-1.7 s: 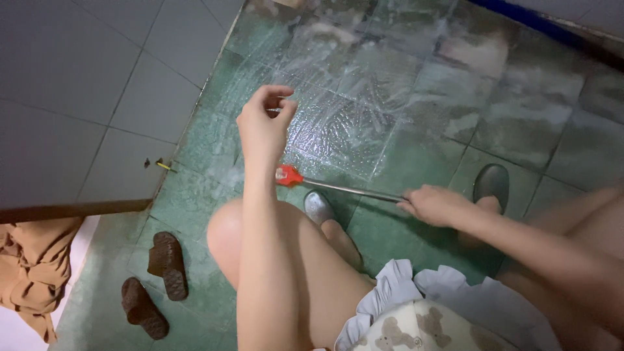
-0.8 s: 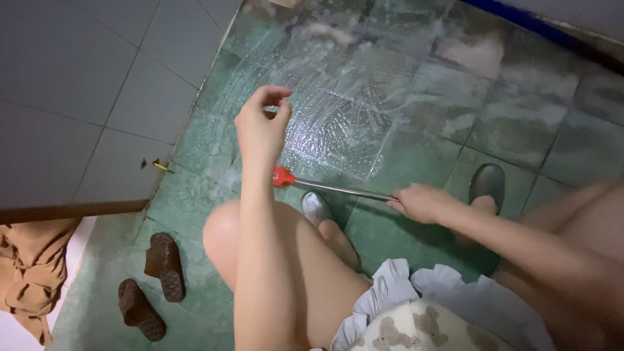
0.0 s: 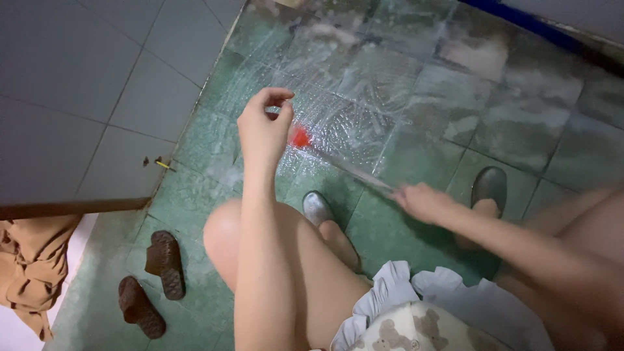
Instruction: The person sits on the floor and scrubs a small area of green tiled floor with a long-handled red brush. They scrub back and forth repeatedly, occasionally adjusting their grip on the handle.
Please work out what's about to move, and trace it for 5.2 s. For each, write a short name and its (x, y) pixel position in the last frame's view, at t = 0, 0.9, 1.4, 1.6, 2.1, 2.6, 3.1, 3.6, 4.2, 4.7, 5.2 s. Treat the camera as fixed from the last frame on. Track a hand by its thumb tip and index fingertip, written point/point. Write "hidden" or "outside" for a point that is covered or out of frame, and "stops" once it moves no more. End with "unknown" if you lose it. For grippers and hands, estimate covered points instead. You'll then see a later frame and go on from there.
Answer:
long-handled red scrub brush: (343, 166) (380, 130) (352, 161) (395, 118) (344, 182) (405, 122) (359, 170) (373, 167) (415, 134) (371, 181) (366, 176)
left hand: (286, 106)/(292, 95) (287, 103)/(294, 92) (282, 100)/(295, 96) (272, 99)/(291, 95) (273, 95)/(291, 91) (276, 95)/(293, 93) (277, 97)/(291, 96) (281, 94)/(298, 89) (288, 97)/(303, 93) (293, 96)/(307, 94) (301, 95)/(313, 92)
right hand: (393, 197)/(400, 198) (415, 171)/(424, 178) (414, 175)/(421, 179) (437, 151)/(449, 161) (405, 200)/(411, 200) (442, 168)/(448, 175) (424, 190)/(432, 196) (423, 197)/(429, 201) (455, 171)/(461, 181) (431, 202)/(442, 210) (420, 212)/(427, 218)

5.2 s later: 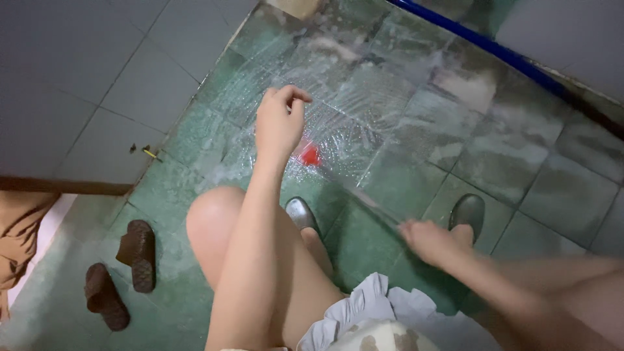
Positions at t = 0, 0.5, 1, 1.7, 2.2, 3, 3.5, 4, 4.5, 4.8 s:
long-handled red scrub brush: (353, 190) (404, 144) (342, 204) (348, 193) (409, 150) (401, 146) (358, 171) (330, 196) (358, 166) (347, 166)
left hand: (296, 104)/(309, 103) (304, 108)/(303, 107) (309, 106)/(307, 106) (307, 100)/(307, 99) (308, 111)/(308, 107) (306, 106)/(306, 102) (310, 108)/(308, 107) (303, 100)/(304, 108) (301, 106)/(299, 108) (298, 100)/(298, 109)
right hand: (400, 231)/(407, 238) (433, 188)/(442, 197) (392, 231)/(398, 233) (395, 231)/(401, 240) (434, 197)/(442, 209) (428, 192)/(434, 200) (407, 202)/(417, 213) (383, 224)/(392, 231) (398, 210)/(401, 218) (397, 200)/(405, 209)

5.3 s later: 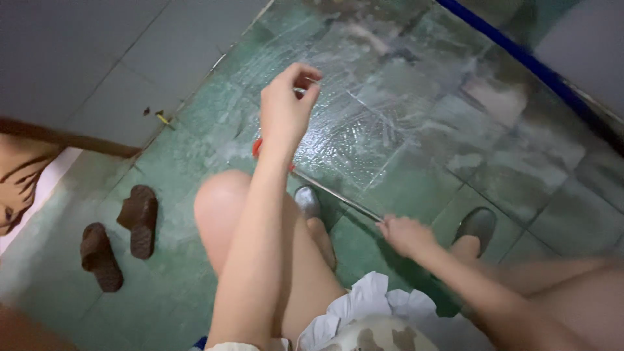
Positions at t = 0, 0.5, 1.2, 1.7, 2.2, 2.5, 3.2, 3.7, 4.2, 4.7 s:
long-handled red scrub brush: (329, 191) (330, 162) (288, 181) (307, 140) (293, 137) (291, 169) (293, 166) (281, 158) (346, 115) (242, 182)
left hand: (314, 89)/(321, 81) (226, 94)/(229, 100) (124, 115)/(132, 111) (94, 119)/(93, 108) (129, 111)/(137, 110) (134, 91)/(143, 96) (138, 93)/(147, 94) (144, 90)/(144, 86) (151, 94)/(146, 88) (143, 95)/(152, 92)
right hand: (378, 226)/(388, 232) (373, 205)/(377, 216) (337, 215)/(344, 228) (350, 196)/(352, 196) (336, 173)/(345, 184) (332, 210)/(344, 221) (350, 189)/(359, 195) (317, 202)/(326, 211) (377, 159)/(386, 167) (282, 214)/(297, 220)

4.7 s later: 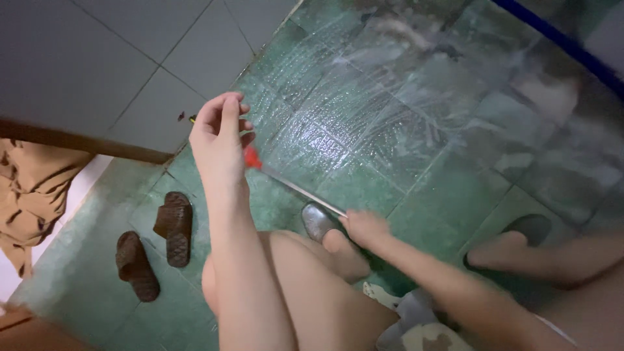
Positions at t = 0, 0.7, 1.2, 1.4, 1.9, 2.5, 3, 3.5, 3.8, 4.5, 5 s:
long-handled red scrub brush: (294, 186) (337, 143) (371, 128) (382, 121) (365, 155) (319, 187) (407, 123) (308, 181) (382, 114) (300, 188) (350, 135)
left hand: (233, 100)/(241, 96) (240, 107)/(231, 101) (234, 115)/(226, 110) (244, 105)/(236, 97) (262, 97)/(260, 91) (261, 97)/(265, 94) (247, 101)/(248, 97) (246, 101)/(248, 99) (238, 104)/(243, 100) (232, 99)/(248, 97) (329, 145)/(326, 158)
right hand: (339, 219)/(352, 225) (361, 194)/(362, 205) (409, 175)/(412, 189) (398, 176)/(398, 181) (409, 206)/(415, 216) (361, 233)/(368, 244) (426, 173)/(431, 184) (358, 219)/(367, 227) (413, 153)/(420, 167) (346, 229)/(358, 237) (362, 181)/(370, 190)

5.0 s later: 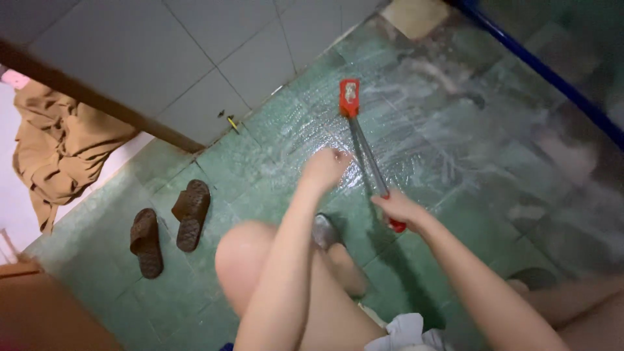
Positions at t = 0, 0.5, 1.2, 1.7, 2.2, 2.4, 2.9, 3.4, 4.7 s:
long-handled red scrub brush: (369, 154) (332, 148) (268, 163) (281, 161) (289, 148) (281, 162) (286, 148) (279, 130) (299, 158)
left hand: (349, 157)/(344, 169) (330, 183)/(324, 184) (254, 184)/(246, 205) (262, 185)/(246, 199) (267, 189)/(269, 191) (244, 195)/(262, 177) (278, 181)/(272, 188) (271, 161)/(265, 176) (287, 192)/(280, 202)
right hand: (372, 197)/(379, 208) (435, 181)/(428, 169) (487, 158)/(472, 157) (477, 167)/(465, 166) (482, 161)/(471, 158) (481, 159)/(470, 157) (480, 158)/(468, 156) (480, 158)/(470, 157) (495, 161)/(483, 157)

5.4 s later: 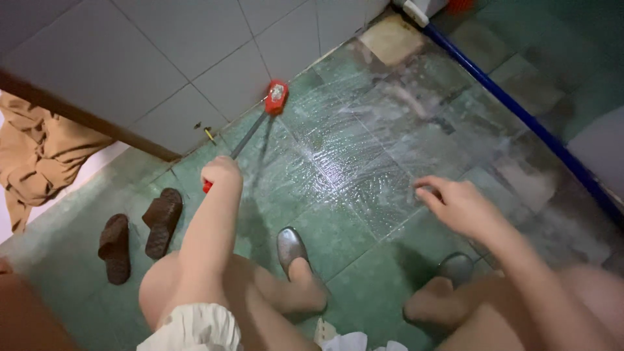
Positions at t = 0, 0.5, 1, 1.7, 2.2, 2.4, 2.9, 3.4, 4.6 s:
long-handled red scrub brush: (247, 138) (266, 181) (260, 153) (287, 167) (242, 152) (256, 155) (259, 159) (272, 168) (265, 182)
left hand: (233, 165)/(225, 171) (242, 224)/(243, 221) (231, 187)/(247, 177) (267, 192)/(261, 190) (223, 185)/(230, 193) (243, 176)/(228, 183) (233, 188)/(241, 184) (229, 199)/(248, 191) (230, 204)/(220, 213)
right hand: (419, 194)/(414, 189) (421, 188)/(415, 186) (430, 197)/(424, 195) (433, 193)/(428, 189) (437, 196)/(431, 192) (439, 196)/(434, 193) (438, 196)/(434, 194) (437, 196)/(434, 192) (439, 200)/(433, 197)

